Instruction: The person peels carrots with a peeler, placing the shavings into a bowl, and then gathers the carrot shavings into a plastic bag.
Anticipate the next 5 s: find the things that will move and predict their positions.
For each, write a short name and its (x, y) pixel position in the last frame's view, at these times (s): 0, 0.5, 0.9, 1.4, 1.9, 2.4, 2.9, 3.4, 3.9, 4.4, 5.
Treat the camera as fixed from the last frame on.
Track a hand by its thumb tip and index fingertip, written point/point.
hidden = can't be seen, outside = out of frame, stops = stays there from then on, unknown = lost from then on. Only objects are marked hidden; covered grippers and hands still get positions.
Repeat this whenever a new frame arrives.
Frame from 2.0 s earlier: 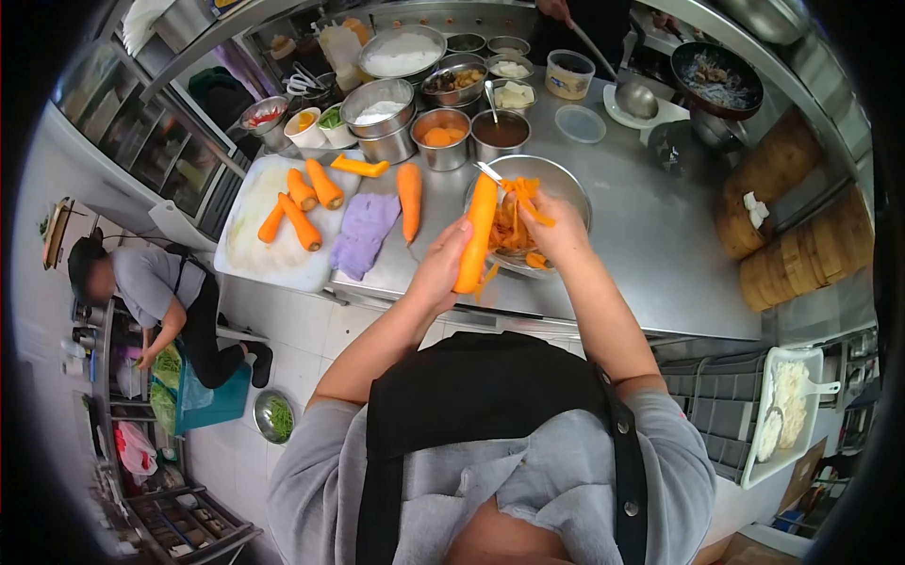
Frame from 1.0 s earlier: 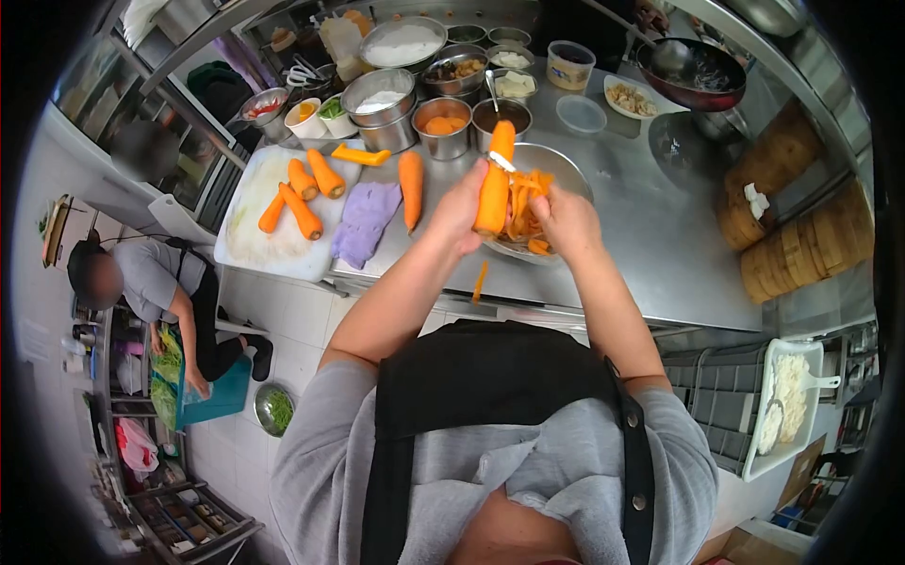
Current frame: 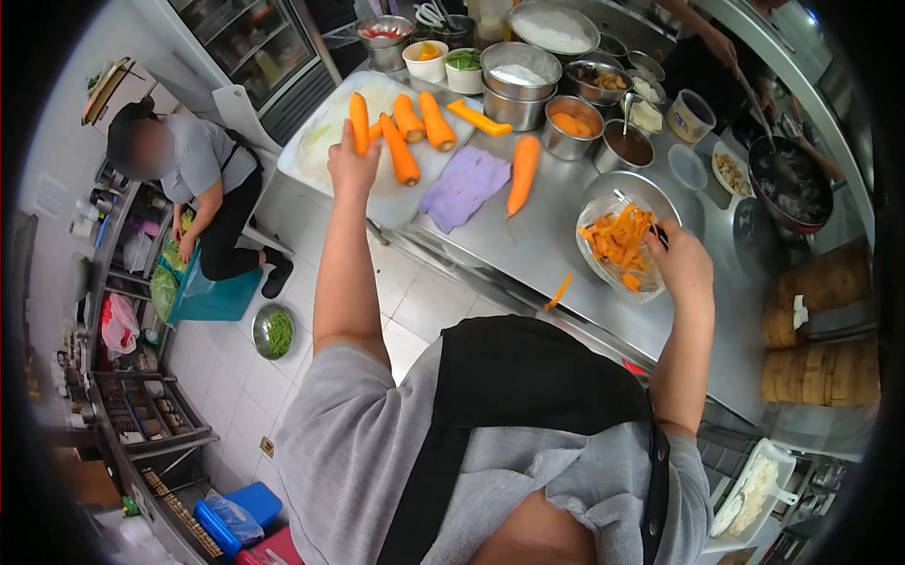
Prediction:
peeled carrot: (359, 124) (378, 149) stops
black-handled peeler: (652, 227) (650, 236) (661, 250) (662, 250) (676, 253) (670, 239) (667, 252) (698, 232) (691, 243) (700, 235) (665, 233)
clear plastic bag with carrot shavings: (619, 243) (619, 243) (619, 243) (619, 243) (634, 252) (634, 255) (626, 250) (629, 244) (626, 249) (646, 256) (629, 243)
left hand: (376, 144)/(349, 124) (532, 254)/(533, 245) (562, 272)/(561, 265) (646, 250)/(640, 233) (623, 238)/(619, 231) (635, 247)/(635, 228) (609, 230)/(619, 217) (621, 208)/(634, 196) (624, 214)/(621, 205) (630, 228)/(638, 221) (518, 161)/(535, 154)
right hand: (654, 239)/(662, 231) (674, 253)/(670, 239) (678, 267)/(675, 254) (675, 268)/(681, 261) (682, 276)/(689, 272) (686, 262)/(676, 275) (655, 282)/(668, 282) (675, 254)/(680, 259) (667, 270)/(679, 268) (684, 256)/(693, 256) (645, 261)/(649, 259)

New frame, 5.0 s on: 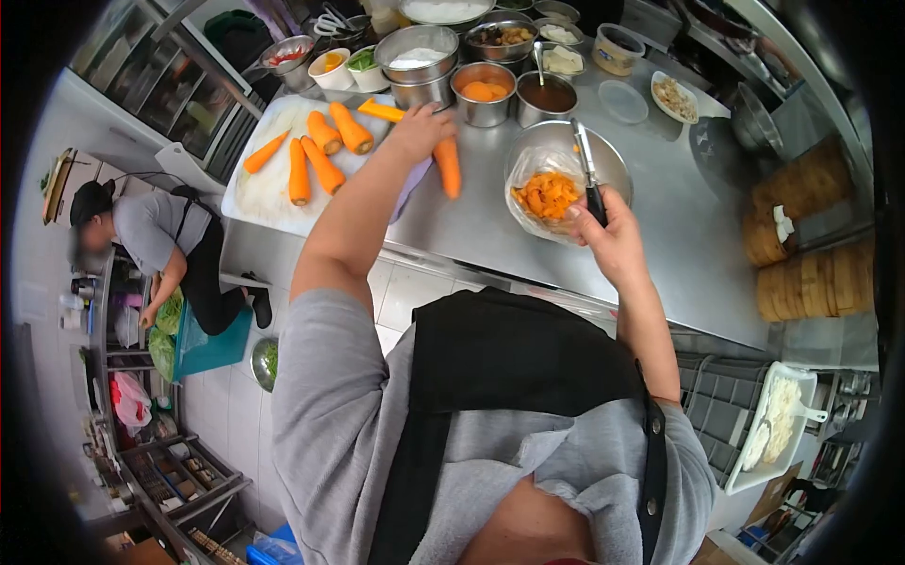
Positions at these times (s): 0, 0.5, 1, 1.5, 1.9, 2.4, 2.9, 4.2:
large carrot: (447, 160) (442, 133) (497, 178) (472, 195) (489, 156) (526, 151) (526, 141) (538, 147)
black-handled peeler: (590, 175) (603, 161) (558, 169) (571, 160) (570, 173) (573, 180) (585, 175) (553, 203)
clear plastic bag with carrot shavings: (547, 196) (551, 199) (553, 207) (553, 207) (549, 202) (567, 211) (560, 204) (587, 214)
left hand: (435, 142)/(451, 130) (409, 149)/(409, 108) (464, 199)/(461, 156) (448, 216)/(467, 196) (474, 148)/(500, 150) (524, 138)/(537, 152) (517, 124)/(534, 138) (519, 120)/(540, 135)
right hand: (573, 210)/(579, 207) (584, 194)/(587, 188) (560, 198)/(565, 190) (572, 187)/(574, 180) (576, 194)/(581, 177) (587, 197)/(589, 178) (585, 186)/(590, 177) (565, 229)/(573, 224)

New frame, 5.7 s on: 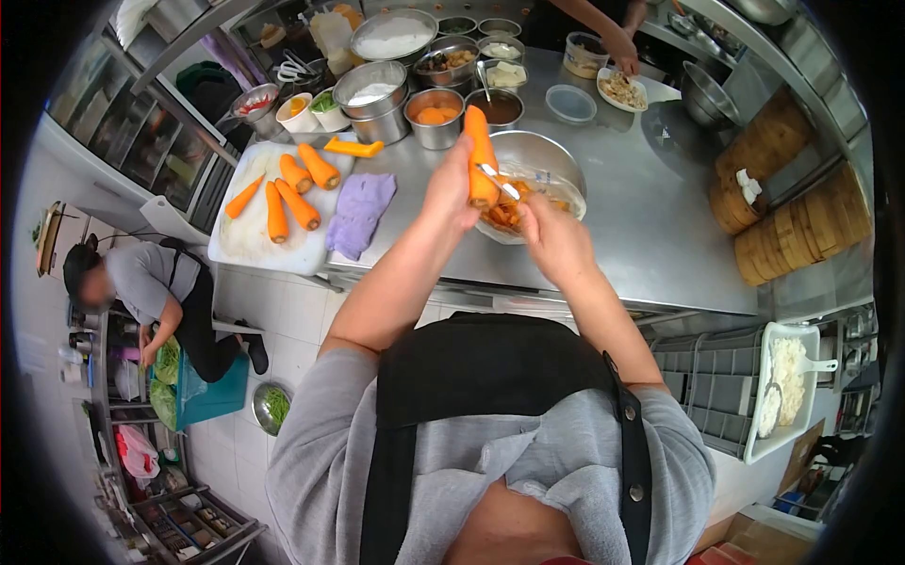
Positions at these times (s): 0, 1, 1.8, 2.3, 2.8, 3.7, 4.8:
large carrot: (481, 158) (479, 164) (456, 149) (475, 150) (489, 215) (471, 150) (468, 142)
black-handled peeler: (508, 188) (501, 194) (503, 179) (498, 190) (519, 154) (500, 193) (501, 178)
left hand: (464, 135)/(481, 138) (463, 140)/(485, 149) (441, 132)/(461, 140) (460, 133)/(475, 137) (480, 198)/(490, 182) (452, 132)/(473, 140) (451, 125)/(468, 129)
right hand: (523, 209)/(532, 208) (518, 210)/(528, 210) (521, 201)/(527, 196) (515, 208)/(520, 200) (531, 169)/(531, 174) (516, 210)/(524, 204) (517, 193)/(524, 196)

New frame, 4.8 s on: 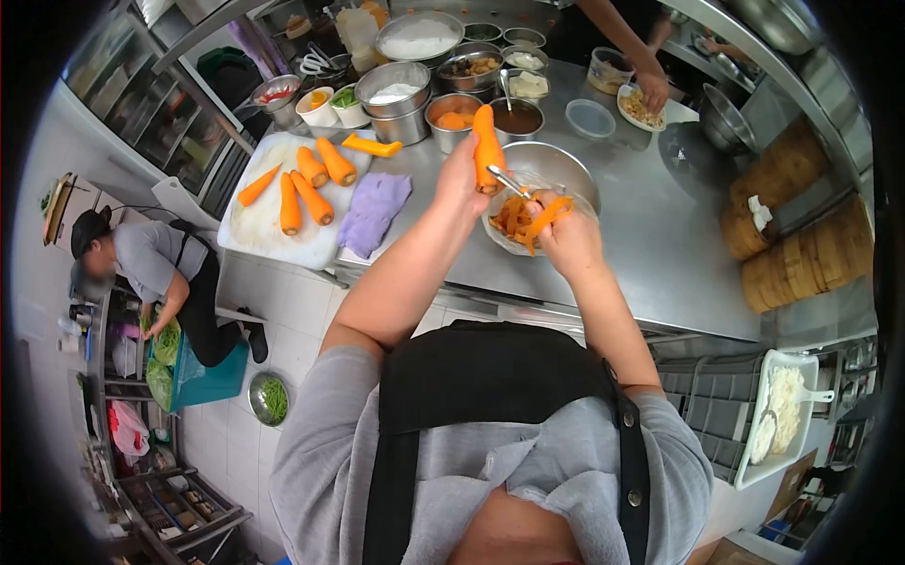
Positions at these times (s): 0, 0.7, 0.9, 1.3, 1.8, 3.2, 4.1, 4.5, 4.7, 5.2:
large carrot: (488, 150) (502, 172) (477, 155) (499, 167) (479, 200) (482, 149) (496, 229) (479, 157) (492, 141) (515, 168)
black-handled peeler: (519, 189) (549, 158) (524, 179) (519, 174) (536, 158) (522, 172) (534, 148) (515, 179) (511, 187) (542, 158)
left hand: (472, 132)/(488, 137) (483, 150)/(503, 159) (459, 140)/(480, 148) (484, 149)/(501, 159) (461, 191)/(487, 195) (464, 133)/(485, 138) (481, 209)/(496, 204) (468, 144)/(485, 153) (478, 129)/(494, 138) (496, 150)/(513, 157)
right hand: (533, 205)/(539, 208) (563, 184)/(562, 180) (542, 206)/(541, 196) (537, 202)/(539, 196) (549, 178)/(548, 178) (531, 187)/(534, 191) (548, 178)/(550, 191) (528, 193)/(532, 195) (528, 200)/(537, 206) (551, 170)/(552, 182)

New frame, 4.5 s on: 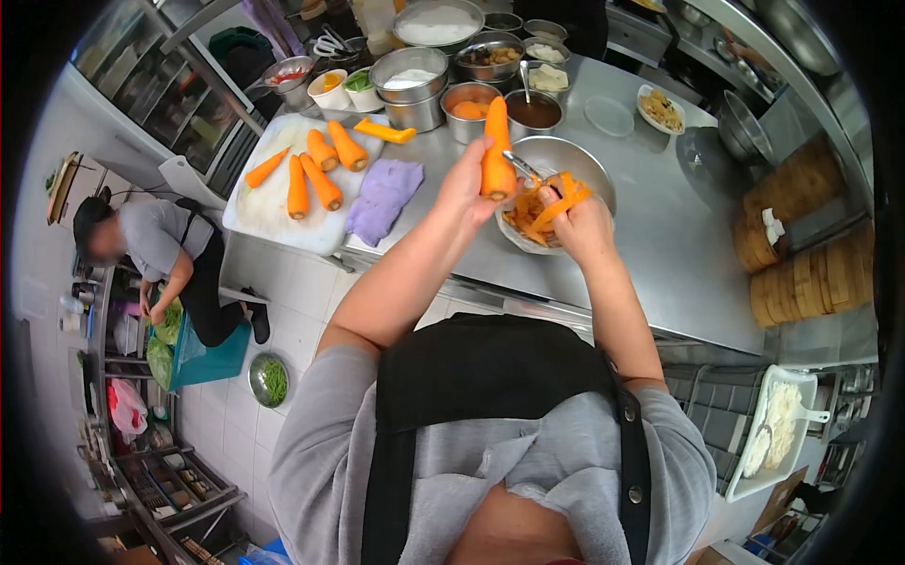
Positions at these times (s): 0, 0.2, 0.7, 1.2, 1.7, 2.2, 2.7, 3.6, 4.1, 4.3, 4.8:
large carrot: (496, 150) (510, 135) (534, 164) (510, 145) (526, 214) (497, 133) (506, 130) (506, 134) (533, 158) (533, 175) (519, 151)
black-handled peeler: (533, 175) (529, 183) (561, 155) (526, 185) (562, 146) (550, 172) (556, 172) (534, 180) (552, 162) (555, 158) (536, 177)
left hand: (486, 135)/(502, 146) (497, 121)/(512, 131) (515, 145)/(532, 153) (492, 129)/(511, 137) (512, 195)/(528, 198) (490, 119)/(500, 117) (490, 117)/(505, 118) (487, 118)/(509, 128) (514, 137)/(535, 145) (517, 156)/(538, 168) (502, 135)/(524, 150)
right hand: (545, 191)/(549, 193) (545, 199)/(553, 205) (570, 168)/(570, 180) (542, 199)/(546, 203) (573, 157)/(567, 165) (552, 184)/(551, 189) (572, 178)/(567, 201) (556, 190)/(559, 203) (569, 167)/(575, 198) (574, 157)/(579, 191) (557, 178)/(561, 197)

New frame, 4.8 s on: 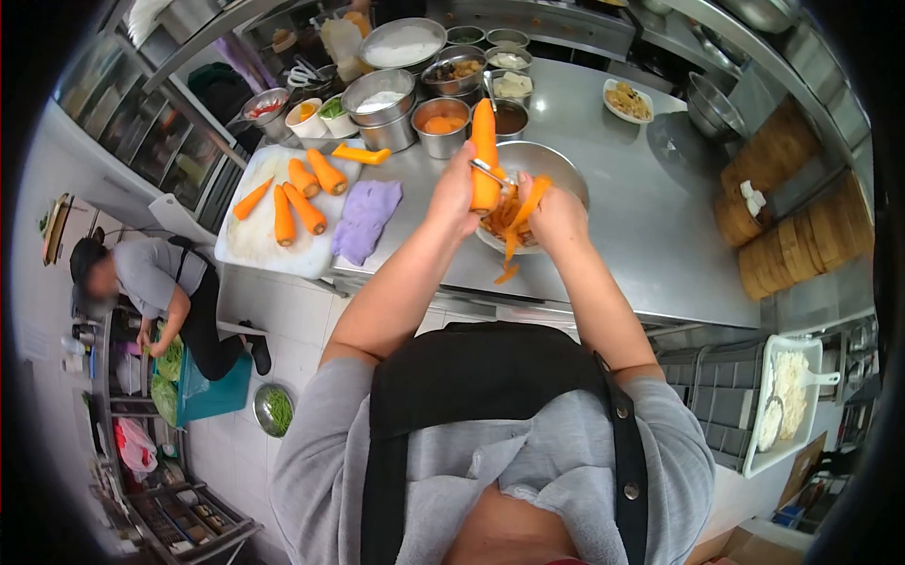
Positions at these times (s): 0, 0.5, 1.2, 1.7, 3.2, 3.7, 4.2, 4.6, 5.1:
large carrot: (485, 157) (472, 210) (483, 147) (501, 208) (483, 144) (504, 191) (467, 156) (480, 146) (465, 149)
black-handled peeler: (503, 179) (523, 151) (504, 182) (515, 146) (503, 185) (527, 148) (505, 165) (501, 183) (483, 183)
left hand: (467, 144)/(489, 156) (455, 198)/(479, 200) (468, 131)/(484, 139) (489, 191)/(502, 183) (462, 128)/(483, 138) (492, 172)/(512, 187) (444, 141)/(469, 148) (463, 128)/(481, 136) (444, 133)/(459, 132)
right hand: (522, 178)/(530, 196) (540, 161)/(548, 183) (525, 189)/(544, 208) (532, 148)/(543, 176) (526, 187)/(545, 209) (542, 151)/(552, 176) (527, 174)/(540, 195) (526, 186)/(546, 206) (506, 185)/(523, 203)

